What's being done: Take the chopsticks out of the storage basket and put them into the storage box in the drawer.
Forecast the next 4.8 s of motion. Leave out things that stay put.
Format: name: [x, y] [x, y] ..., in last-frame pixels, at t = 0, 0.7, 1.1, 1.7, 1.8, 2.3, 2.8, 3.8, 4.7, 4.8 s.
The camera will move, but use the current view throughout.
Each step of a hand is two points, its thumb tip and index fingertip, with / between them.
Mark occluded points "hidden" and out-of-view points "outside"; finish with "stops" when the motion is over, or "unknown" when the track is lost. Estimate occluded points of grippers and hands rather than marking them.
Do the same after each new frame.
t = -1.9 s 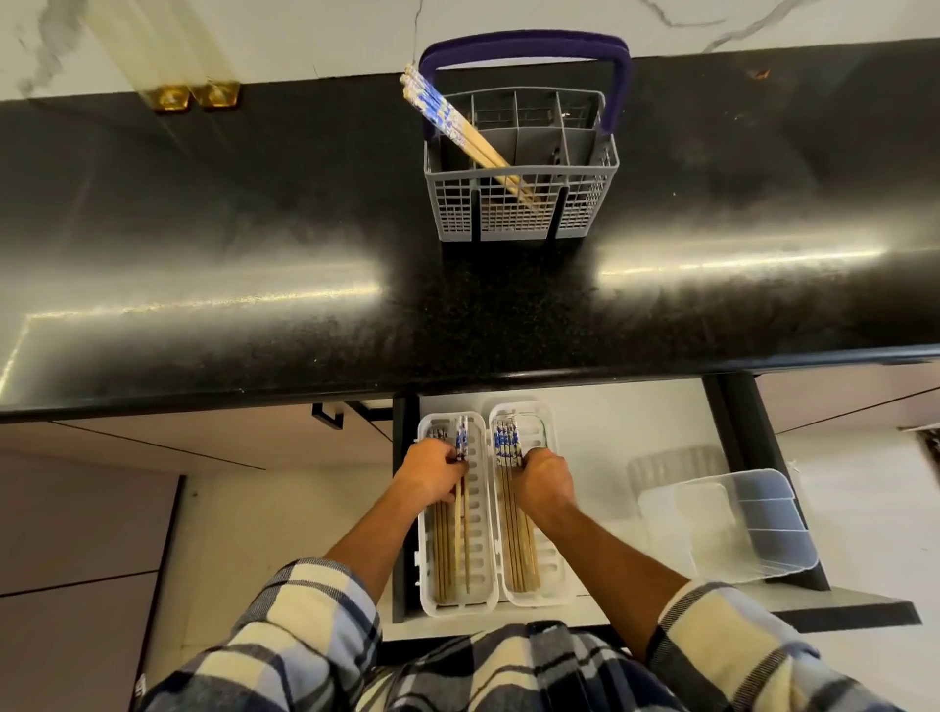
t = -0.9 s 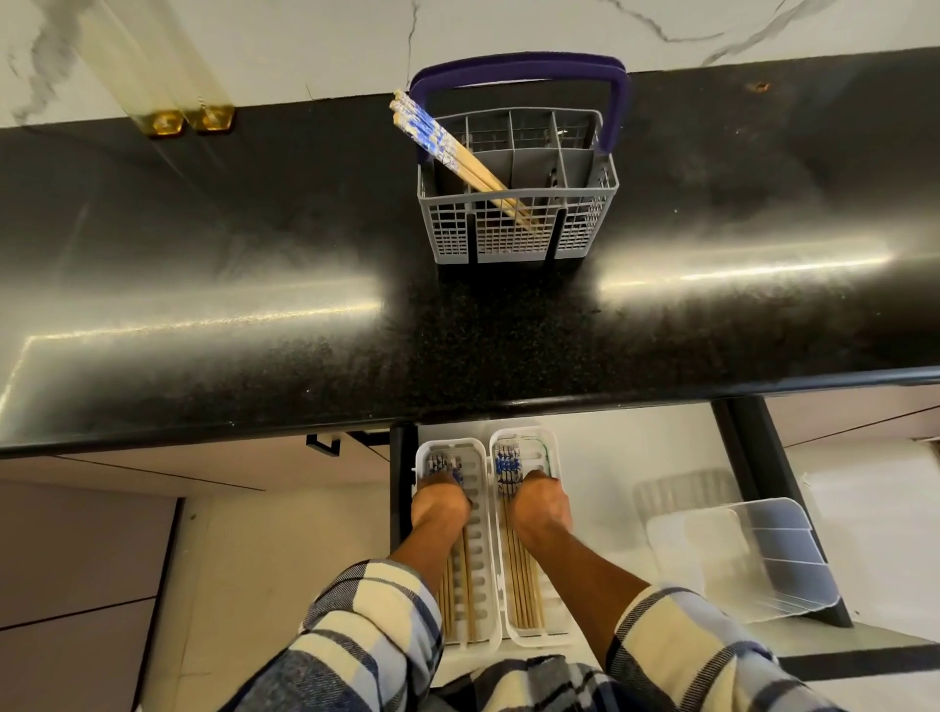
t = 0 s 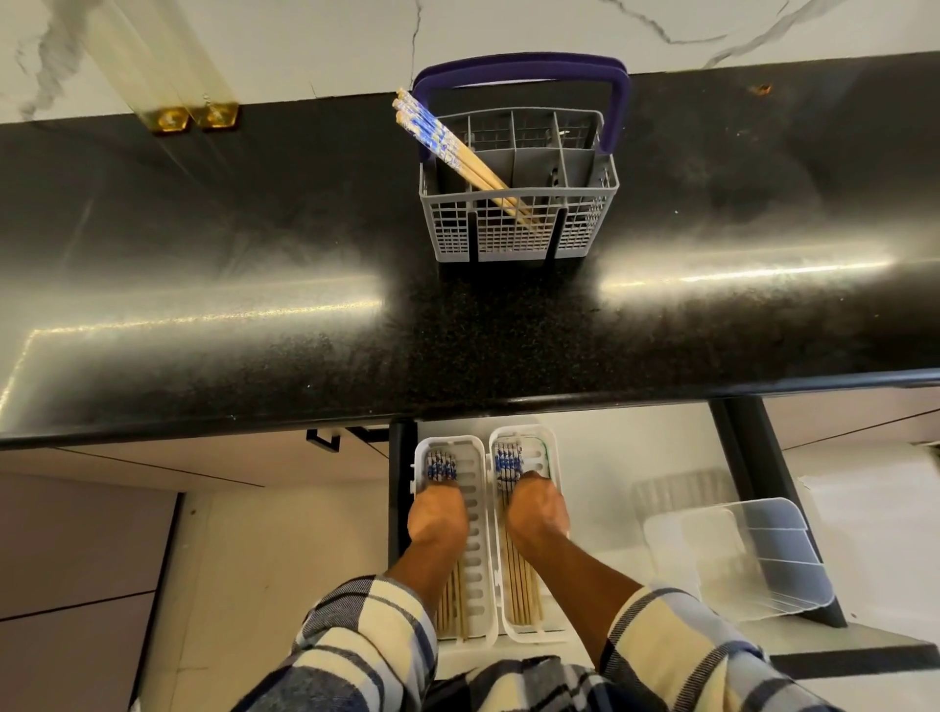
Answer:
pair of wooden chopsticks with blue-white tops: hidden hidden hidden hidden hidden hidden hidden [456, 161] [385, 81] [337, 28]
pair of wooden chopsticks with blue-white tops: hidden hidden hidden hidden hidden hidden hidden [468, 150] [466, 83] [465, 44]
left hand: [447, 512]/[444, 508] [462, 567]/[457, 553] [449, 519]/[449, 513] [447, 533]/[444, 526] [446, 542]/[446, 532] [440, 313]/[445, 327] [422, 117]/[418, 142] [444, 142]/[460, 160] [337, 13]/[353, 39] outside
right hand: [515, 490]/[526, 488] [519, 515]/[525, 512] [522, 517]/[527, 511] [522, 521]/[528, 512] [521, 524]/[528, 515] [538, 298]/[531, 302] [471, 91]/[459, 95] [462, 148]/[457, 148] [448, 65]/[442, 60] [451, 28]/[444, 25]

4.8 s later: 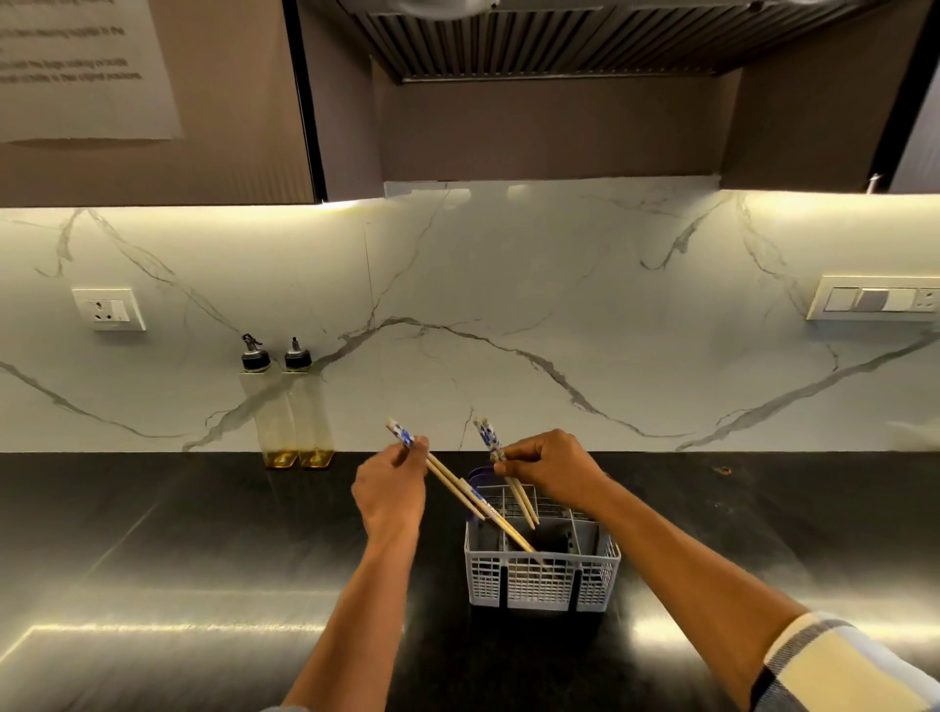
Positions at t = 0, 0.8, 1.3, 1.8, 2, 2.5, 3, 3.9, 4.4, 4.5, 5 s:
pair of wooden chopsticks with blue-white tops: [436, 470] outside outside outside outside outside outside outside outside outside outside
pair of wooden chopsticks with blue-white tops: [507, 474] outside outside outside outside outside outside outside outside outside outside
left hand: [421, 436]/[429, 456] [448, 696]/[457, 687] outside outside outside outside outside outside outside outside outside
right hand: [499, 468]/[495, 462] [593, 704]/[585, 697] outside outside outside outside outside outside outside outside outside

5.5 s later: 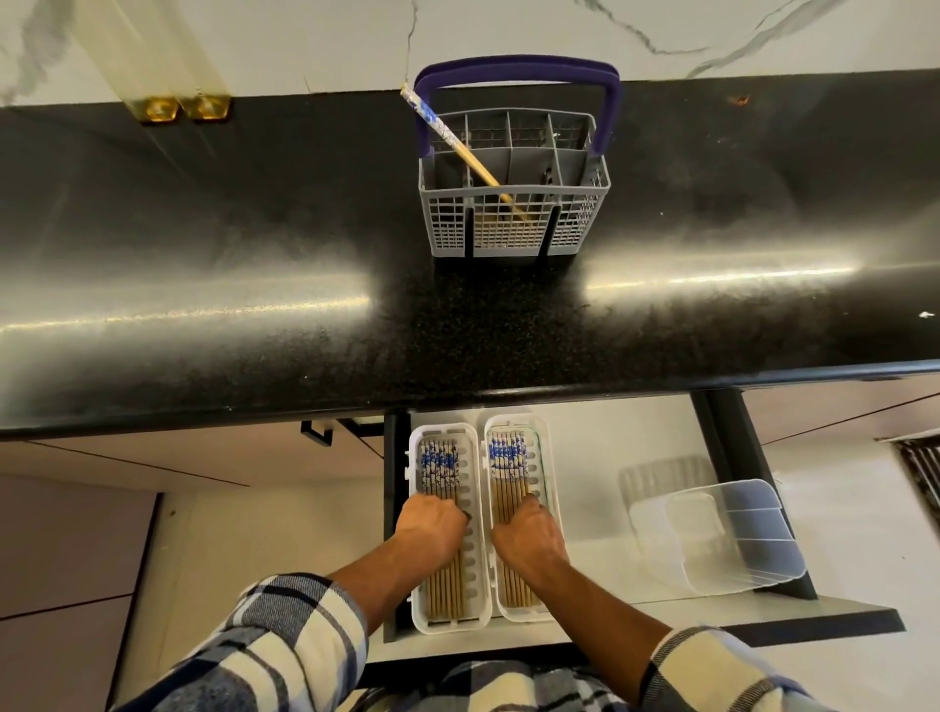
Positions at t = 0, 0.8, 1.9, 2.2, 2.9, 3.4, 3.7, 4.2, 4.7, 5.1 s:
single wooden chopstick with blue-white top: [464, 151] [462, 157] [453, 126] [411, 39] [428, 440] [460, 515] [465, 519] [469, 528] stops
single wooden chopstick with blue-white top: hidden [466, 138] [476, 61] outside [552, 410] [547, 519] [548, 519] [539, 518] stops
left hand: [442, 532]/[445, 529] [430, 73]/[395, 72] [438, 62]/[445, 65] outside [421, 412]/[430, 404] [461, 478]/[455, 494] [472, 485]/[473, 491] [469, 489]/[466, 482] [465, 485]/[453, 473] [460, 491]/[455, 479]
right hand: [498, 526]/[520, 507] [509, 46]/[496, 34] [484, 67]/[470, 64] outside [554, 414]/[548, 422] [542, 491]/[543, 499] [529, 486]/[533, 486] [517, 491]/[524, 484] [517, 493]/[523, 486] [515, 497]/[520, 492]

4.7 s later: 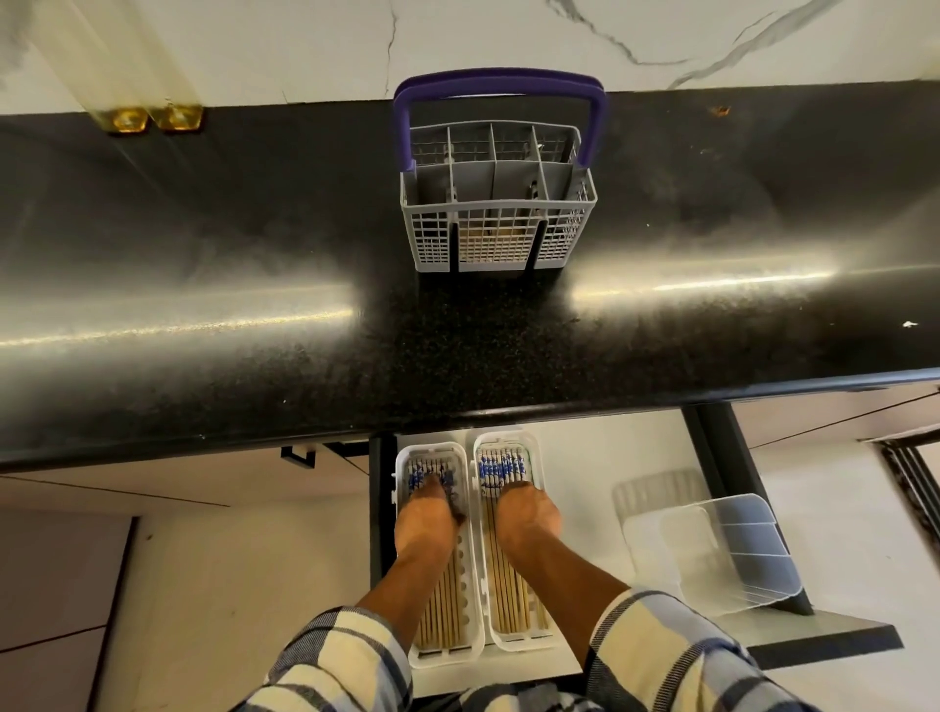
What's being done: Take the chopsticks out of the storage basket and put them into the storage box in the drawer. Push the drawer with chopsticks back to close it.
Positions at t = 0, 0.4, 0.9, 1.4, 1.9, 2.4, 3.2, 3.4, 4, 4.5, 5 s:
kitchen drawer with black edges: [570, 539] [570, 539] [570, 539] [570, 539] [570, 539] [570, 539] [569, 486] [563, 470] [551, 446] [544, 432] [542, 433]
left hand: [454, 507]/[442, 495] [450, 513]/[444, 501] [454, 502]/[450, 495] [434, 541]/[395, 479] [453, 557]/[414, 491] [450, 612]/[415, 550] [442, 514]/[409, 459] [440, 486]/[407, 432] [468, 488]/[435, 391] [440, 437]/[440, 385] [427, 421]/[442, 378]
right hand: [508, 515]/[514, 506] [506, 519]/[511, 513] [504, 510]/[510, 505] [541, 560]/[565, 489] [554, 552]/[581, 485] [562, 611]/[583, 540] [551, 506]/[572, 447] [546, 492]/[568, 431] [525, 476]/[549, 392] [540, 425]/[548, 383] [551, 408]/[544, 376]

